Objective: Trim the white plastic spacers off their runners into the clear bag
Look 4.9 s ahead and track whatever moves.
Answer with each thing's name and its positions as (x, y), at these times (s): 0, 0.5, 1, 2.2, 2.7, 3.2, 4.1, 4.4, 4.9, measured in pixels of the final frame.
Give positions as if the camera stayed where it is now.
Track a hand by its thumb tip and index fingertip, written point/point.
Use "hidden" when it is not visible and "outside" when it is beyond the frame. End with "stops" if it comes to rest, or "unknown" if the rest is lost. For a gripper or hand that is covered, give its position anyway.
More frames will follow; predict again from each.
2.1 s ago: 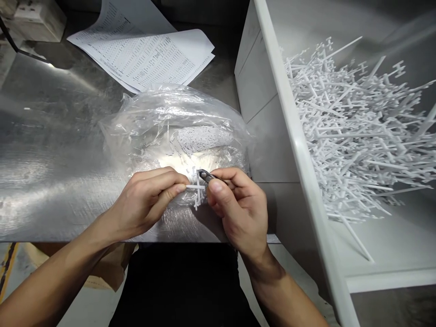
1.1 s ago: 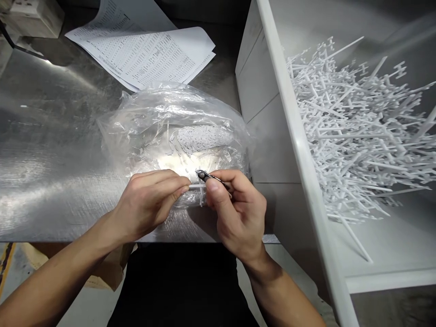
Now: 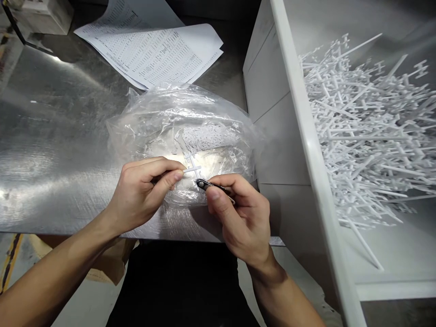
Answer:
small metal clippers: (204, 184) (213, 177) (209, 179) (218, 180) hidden hidden (228, 195) (214, 190) (208, 181)
white plastic spacer runner: (193, 169) (192, 167) (193, 170) (160, 235) (71, 255) hidden hidden hidden hidden
white plastic spacer runner: hidden hidden hidden hidden hidden hidden (268, 198) (191, 189) (195, 197)
left hand: (183, 170)/(187, 175) (180, 169)/(185, 172) (180, 172)/(186, 175) (135, 237)/(150, 231) (61, 267)/(64, 259) unknown
right hand: (208, 186)/(206, 191) (216, 174)/(216, 183) (210, 179)/(210, 184) (216, 183)/(221, 179) unknown

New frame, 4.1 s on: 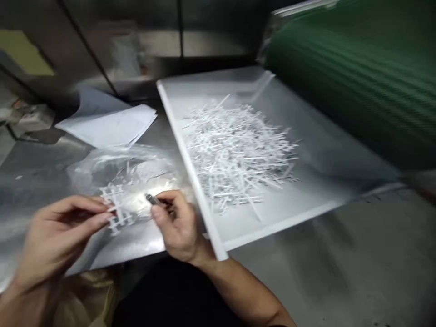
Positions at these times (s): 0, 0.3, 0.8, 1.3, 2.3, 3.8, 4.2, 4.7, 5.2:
white plastic spacer runner: (148, 191) (131, 203) (139, 209) (141, 211) (145, 204) (135, 197) (134, 198) (135, 194) (137, 195)
right hand: (150, 208)/(154, 201) (149, 206)/(151, 201) (147, 200)/(149, 199) (148, 200)/(149, 201) (150, 194)/(152, 200) (152, 198)/(155, 202) (149, 200)/(151, 205) (152, 196)/(154, 204) (146, 203)/(149, 206)

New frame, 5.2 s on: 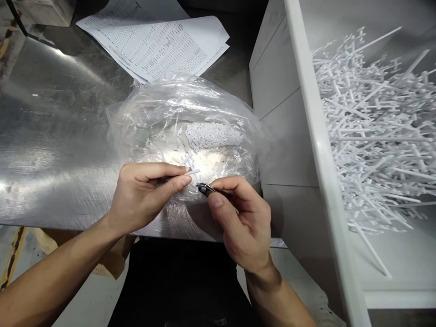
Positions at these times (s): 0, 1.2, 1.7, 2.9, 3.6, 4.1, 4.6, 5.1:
small metal clippers: (206, 189) (220, 175) (217, 172) (214, 173) (210, 178) (211, 175) (217, 175) (210, 181)
white plastic spacer runner: (193, 172) (191, 165) (200, 187) (206, 190) (205, 189) (208, 187) (199, 175) (195, 173)
left hand: (191, 179)/(193, 175) (188, 168)/(191, 174) (194, 188)/(197, 195) (197, 191)/(186, 205) (197, 189)/(190, 202) (200, 186)/(193, 199) (194, 179)/(197, 185) (187, 177)/(196, 181)
right hand: (209, 190)/(210, 194) (223, 177)/(220, 177) (217, 176)/(219, 172) (216, 176)/(213, 178) (210, 181)/(211, 180) (216, 173)/(212, 181) (220, 174)/(217, 177) (211, 182)/(213, 184)

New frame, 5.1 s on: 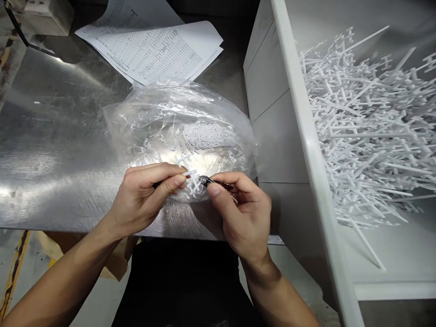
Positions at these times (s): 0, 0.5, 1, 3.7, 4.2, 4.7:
small metal clippers: (206, 181) (208, 177) (202, 186) (185, 186) (232, 185) (220, 183)
white plastic spacer runner: hidden hidden hidden hidden (191, 148) (191, 193)
right hand: (207, 182)/(209, 183) (211, 178)/(209, 182) (202, 189)/(204, 188) (169, 205)/(184, 185) (228, 196)/(227, 178) (213, 192)/(219, 187)

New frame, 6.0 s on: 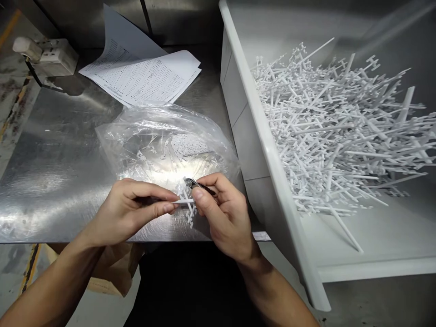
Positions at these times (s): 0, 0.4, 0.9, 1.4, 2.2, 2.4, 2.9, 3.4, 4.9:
small metal clippers: (192, 183) (194, 178) (197, 181) (188, 185) (199, 180) (195, 183) (191, 188) (188, 192) (194, 181)
white plastic spacer runner: (188, 201) (188, 193) (187, 192) (187, 193) (183, 182) (179, 181) (181, 179) stops
left hand: (176, 206)/(181, 202) (179, 200)/(190, 199) (180, 197)/(188, 199) (178, 197)/(187, 199) (174, 187)/(179, 187) (171, 185)/(176, 188) (175, 184)/(175, 183) stops
right hand: (193, 186)/(194, 191) (196, 178)/(197, 190) (195, 182)/(197, 189) (186, 188)/(191, 192) (197, 183)/(198, 186) (193, 188)/(195, 183) (190, 192)/(192, 191) (186, 194)/(188, 193) (192, 182)/(194, 185)

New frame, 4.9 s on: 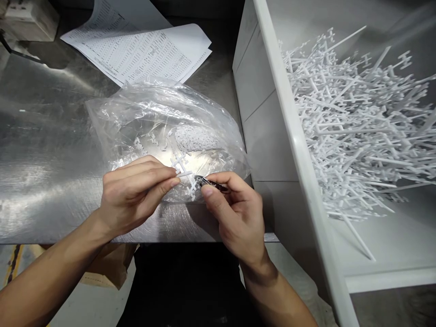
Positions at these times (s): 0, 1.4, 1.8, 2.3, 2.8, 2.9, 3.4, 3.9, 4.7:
small metal clippers: (203, 182) (204, 176) (203, 175) (200, 180) (200, 182) (200, 181) (201, 176) (199, 193) (199, 185)
white plastic spacer runner: (187, 175) (195, 191) (195, 191) (195, 189) (196, 189) (196, 190) (197, 187) (189, 175) (190, 171)
left hand: (178, 180)/(183, 180) (179, 190)/(185, 199) (182, 190)/(177, 203) (182, 187)/(179, 198) (184, 188)/(180, 199) (184, 188)/(181, 200) (184, 185)/(184, 195) (179, 177)/(183, 183) (179, 174)/(182, 178)
right hand: (202, 183)/(203, 185) (201, 183)/(203, 175) (202, 180)/(201, 180) (199, 184)/(198, 184) (197, 186)/(199, 184) (196, 186)/(199, 184) (201, 177)/(198, 181) (197, 195)/(200, 196) (201, 186)/(199, 192)

